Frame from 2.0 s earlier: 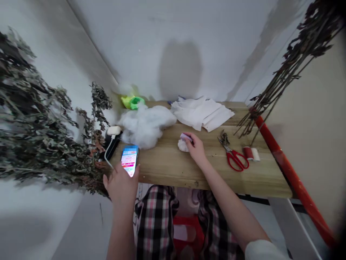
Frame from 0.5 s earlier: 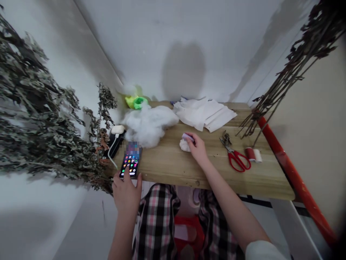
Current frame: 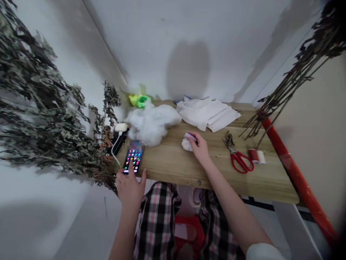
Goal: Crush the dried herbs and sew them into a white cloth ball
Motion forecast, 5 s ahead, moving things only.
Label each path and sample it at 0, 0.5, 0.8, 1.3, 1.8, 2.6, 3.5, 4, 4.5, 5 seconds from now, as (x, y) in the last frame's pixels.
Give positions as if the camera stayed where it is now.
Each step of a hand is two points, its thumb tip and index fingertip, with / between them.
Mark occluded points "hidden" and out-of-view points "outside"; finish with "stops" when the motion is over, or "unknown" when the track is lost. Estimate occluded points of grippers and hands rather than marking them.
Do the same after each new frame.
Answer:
white stuffed cloth ball: (187, 145) (186, 145) (187, 143) (188, 142) (188, 141) (188, 136) (185, 132) (182, 131) (184, 132) (196, 147)
lavender thread spool: (190, 136) (189, 136) (190, 136) (192, 135) (194, 136) (193, 143) (197, 142) (196, 148) (199, 145) (204, 141)
left hand: (144, 170)/(131, 163) (186, 150)/(180, 132) (192, 150)/(187, 133) (193, 148)/(190, 139) (194, 146)/(189, 138) (189, 142)/(187, 131) (181, 131)/(182, 132) (177, 130)/(182, 131) (178, 130)/(182, 131) (193, 143)/(192, 142)
right hand: (190, 137)/(187, 133) (190, 137)/(187, 133) (190, 137)/(187, 133) (191, 136)/(189, 132) (195, 136)/(192, 132) (196, 135)/(195, 139) (192, 141)/(192, 144) (191, 143)/(191, 149) (192, 144)/(195, 149) (196, 141)/(198, 143)

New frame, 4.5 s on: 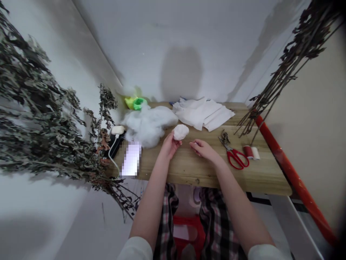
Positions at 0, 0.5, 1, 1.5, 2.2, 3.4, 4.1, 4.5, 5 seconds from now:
white stuffed cloth ball: (181, 132) (193, 147) (195, 147) (195, 141) (196, 139) (192, 134) (194, 148) stops
lavender thread spool: (196, 144) (200, 140) (203, 136) (206, 136) (202, 147) (200, 145) (202, 141) stops
left hand: (175, 130)/(179, 131) (190, 143)/(189, 141) (196, 148)/(193, 142) (197, 146)/(197, 137) (195, 143)/(195, 134) (189, 136)/(190, 129) (191, 147)/(195, 140) (153, 156)/(145, 149) (141, 163)/(127, 159)
right hand: (189, 143)/(193, 148) (193, 140)/(195, 142) (197, 136)/(200, 137) (200, 138)/(204, 133) (199, 141)/(203, 141) (198, 147)/(196, 140) (195, 145)/(198, 141) stops

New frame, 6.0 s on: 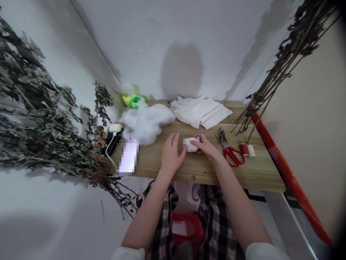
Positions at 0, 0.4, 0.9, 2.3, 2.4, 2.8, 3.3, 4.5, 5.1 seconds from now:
white stuffed cloth ball: (190, 144) (191, 145) (191, 145) (191, 145) (191, 145) (191, 145) (191, 145) (187, 147) (194, 154)
left hand: (184, 146)/(178, 134) (142, 159)/(122, 156) (140, 161)/(125, 156) (133, 164)/(120, 162) (133, 164)/(121, 163) (136, 168)/(125, 165) (132, 172)/(120, 168) (189, 152)/(184, 143) (190, 160)/(194, 151)
right hand: (190, 141)/(195, 138) (191, 141)/(195, 138) (191, 141)/(195, 138) (191, 141)/(195, 139) (191, 141)/(195, 139) (191, 142)/(195, 139) (191, 141)/(195, 139) (187, 143)/(190, 139) (193, 135)/(194, 128)

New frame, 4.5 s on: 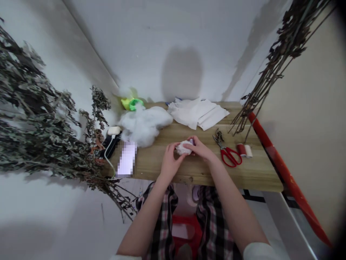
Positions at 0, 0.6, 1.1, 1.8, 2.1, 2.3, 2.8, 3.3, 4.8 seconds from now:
white stuffed cloth ball: (184, 148) (190, 156) (185, 152) (185, 147) (184, 146) (184, 146) (184, 146) (188, 145) (177, 137)
lavender thread spool: (191, 141) (194, 134) (185, 144) (182, 151) (180, 155) (180, 155) (181, 155) (183, 156) (192, 141)
left hand: (186, 154)/(181, 144) (187, 161)/(191, 153) (184, 154)/(183, 145) (141, 172)/(133, 166) (127, 184)/(117, 181) (128, 184)/(121, 180) (126, 184)/(122, 178) (183, 141)/(185, 138) (175, 132)/(178, 131)
right hand: (183, 144)/(188, 141) (189, 136)/(191, 129) (182, 148)/(181, 140) (180, 156)/(175, 151) (180, 160)/(171, 156) (180, 160)/(170, 157) (180, 160)/(170, 156) (181, 160)/(172, 157) (186, 140)/(189, 138)

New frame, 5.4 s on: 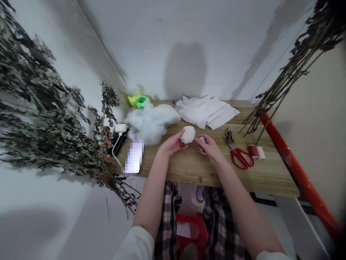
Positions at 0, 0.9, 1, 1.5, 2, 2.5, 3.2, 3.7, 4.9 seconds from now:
white stuffed cloth ball: (188, 134) (194, 146) (195, 146) (195, 142) (195, 139) (193, 134) (193, 131) (193, 134) (193, 144)
left hand: (184, 129)/(192, 136) (196, 146)/(197, 144) (197, 147)/(196, 144) (201, 148)/(195, 142) (201, 145)/(196, 141) (199, 137)/(196, 133) (193, 127)/(192, 130) (192, 130)/(194, 133) (195, 149)/(196, 142)
right hand: (195, 138)/(198, 140) (197, 137)/(199, 138) (198, 136)/(200, 137) (201, 134)/(201, 130) (199, 137)/(201, 131) (202, 138)/(203, 135) (197, 144)/(197, 144) (198, 141)/(198, 143) (200, 135)/(205, 134)

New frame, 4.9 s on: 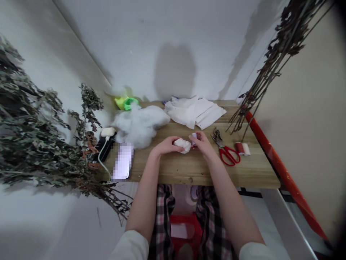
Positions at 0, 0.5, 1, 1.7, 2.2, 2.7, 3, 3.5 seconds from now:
white stuffed cloth ball: (183, 145) (185, 141) (185, 142) (186, 141) (189, 139) (193, 139) (194, 139) (196, 138)
lavender thread spool: (194, 136) (196, 133) (196, 133) (194, 131) (197, 129) hidden hidden hidden
left hand: (184, 150)/(186, 143) (189, 148)/(187, 135) (187, 148)/(189, 135) (188, 134)/(185, 141) (182, 133)/(188, 143) (191, 146)/(194, 146) (191, 146)/(195, 146) (184, 148)/(190, 143)
right hand: (189, 136)/(194, 135) (191, 133)/(196, 131) (192, 133)/(196, 131) (191, 131)/(192, 128) (195, 128)/(195, 128) (196, 129)/(196, 130) (198, 130)/(197, 129) (201, 130)/(199, 129)

